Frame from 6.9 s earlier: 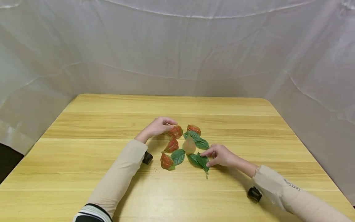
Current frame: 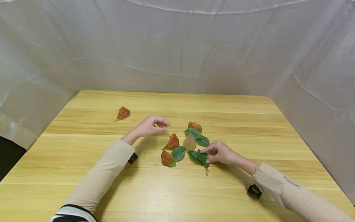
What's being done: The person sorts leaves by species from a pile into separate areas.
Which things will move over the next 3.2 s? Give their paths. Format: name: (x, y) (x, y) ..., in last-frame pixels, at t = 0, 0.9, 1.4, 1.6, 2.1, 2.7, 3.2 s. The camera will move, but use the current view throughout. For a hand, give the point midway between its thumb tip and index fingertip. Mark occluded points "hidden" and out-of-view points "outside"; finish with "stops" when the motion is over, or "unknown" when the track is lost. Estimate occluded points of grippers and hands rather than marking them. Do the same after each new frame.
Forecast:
left hand: (170, 128) (175, 139) (173, 141) stops
right hand: (205, 157) (205, 157) (205, 157) (205, 157) (205, 157) (197, 149) (185, 148)

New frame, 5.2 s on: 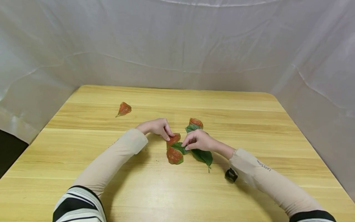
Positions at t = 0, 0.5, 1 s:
green leaf: (179, 147) (178, 145) (182, 140)

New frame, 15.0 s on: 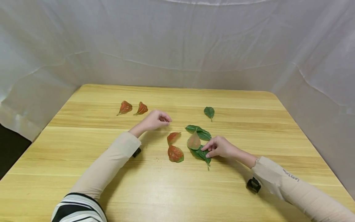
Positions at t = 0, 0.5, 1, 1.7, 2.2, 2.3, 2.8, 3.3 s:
left hand: (171, 123) (176, 132) (177, 137) stops
right hand: (205, 154) (205, 154) (206, 154) (205, 153) (207, 140) (207, 136) (204, 125) (199, 125)

